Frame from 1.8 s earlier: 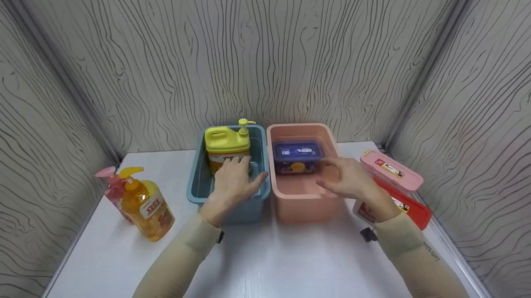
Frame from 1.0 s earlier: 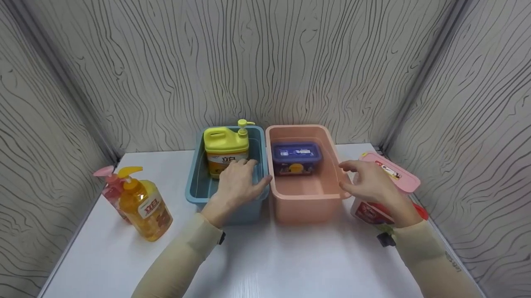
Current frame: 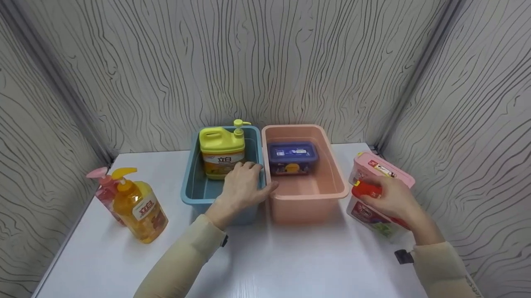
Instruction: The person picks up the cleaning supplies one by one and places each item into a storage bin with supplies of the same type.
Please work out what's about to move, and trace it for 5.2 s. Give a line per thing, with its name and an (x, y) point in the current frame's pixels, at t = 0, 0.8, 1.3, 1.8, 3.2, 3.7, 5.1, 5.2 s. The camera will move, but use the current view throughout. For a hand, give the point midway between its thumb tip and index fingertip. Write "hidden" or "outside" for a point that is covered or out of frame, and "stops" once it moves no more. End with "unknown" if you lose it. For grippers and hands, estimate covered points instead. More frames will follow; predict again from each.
red-lidded laundry pod box: (380, 209) (380, 209) (379, 208) (378, 207) (376, 207) (381, 203) (386, 174) (385, 173)
right hand: (365, 195) (378, 207) (381, 210) (380, 208) (387, 212) (393, 207) (400, 180) (399, 178)

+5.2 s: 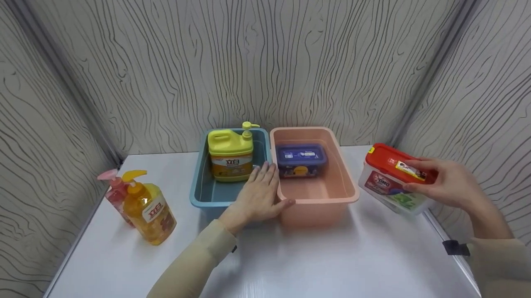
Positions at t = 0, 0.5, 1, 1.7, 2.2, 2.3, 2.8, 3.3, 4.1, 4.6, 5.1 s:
red-lidded laundry pod box: (398, 177) (393, 167) (376, 157) (347, 149) (330, 149) (327, 150) (317, 153) (313, 157) (310, 163) (308, 168) (307, 171)
right hand: (411, 182) (407, 171) (386, 161) (359, 151) (342, 151) (338, 151) (329, 155) (325, 160) (320, 166) (318, 170) (315, 172)

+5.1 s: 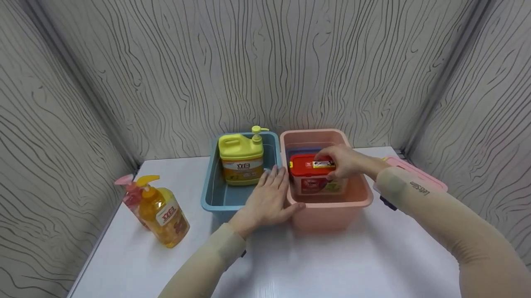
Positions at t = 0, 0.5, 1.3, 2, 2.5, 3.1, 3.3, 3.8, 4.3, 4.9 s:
right hand: (327, 176) (325, 180) (325, 184) (323, 187) (323, 187) (326, 180) (329, 178) (337, 170) (348, 165) (361, 166)

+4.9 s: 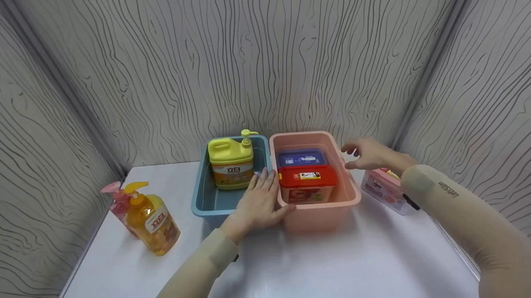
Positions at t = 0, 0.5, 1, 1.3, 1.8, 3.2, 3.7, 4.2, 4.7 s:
right hand: (349, 167) (360, 171) (369, 174) (372, 176) (377, 177) (392, 184) stops

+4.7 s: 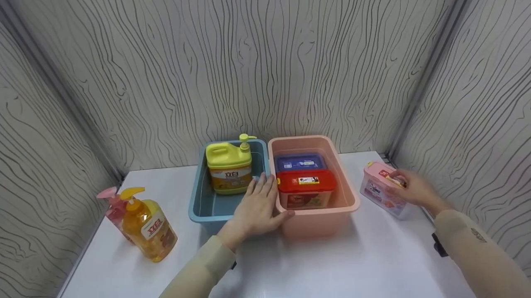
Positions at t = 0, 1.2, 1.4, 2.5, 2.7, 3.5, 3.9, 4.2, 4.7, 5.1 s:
pink-lidded laundry pod box: (387, 190) (387, 190) (387, 190) (387, 185) (386, 183) (383, 175) (383, 170) (381, 167) (379, 164) (379, 161)
right hand: (394, 189) (394, 190) (393, 190) (391, 184) (392, 183) (387, 175) (388, 171) (387, 168) (385, 163) (385, 161)

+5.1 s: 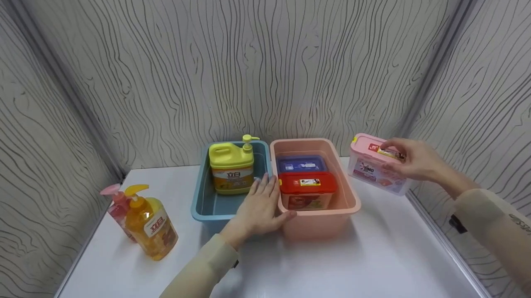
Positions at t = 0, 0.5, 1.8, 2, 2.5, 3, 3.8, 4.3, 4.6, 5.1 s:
pink-lidded laundry pod box: (380, 164) (377, 162) (356, 167) (351, 168) (341, 173) (332, 176) (322, 187) (318, 190) stops
right hand: (385, 164) (384, 162) (362, 168) (357, 169) (347, 174) (339, 177) (327, 190) (325, 195) stops

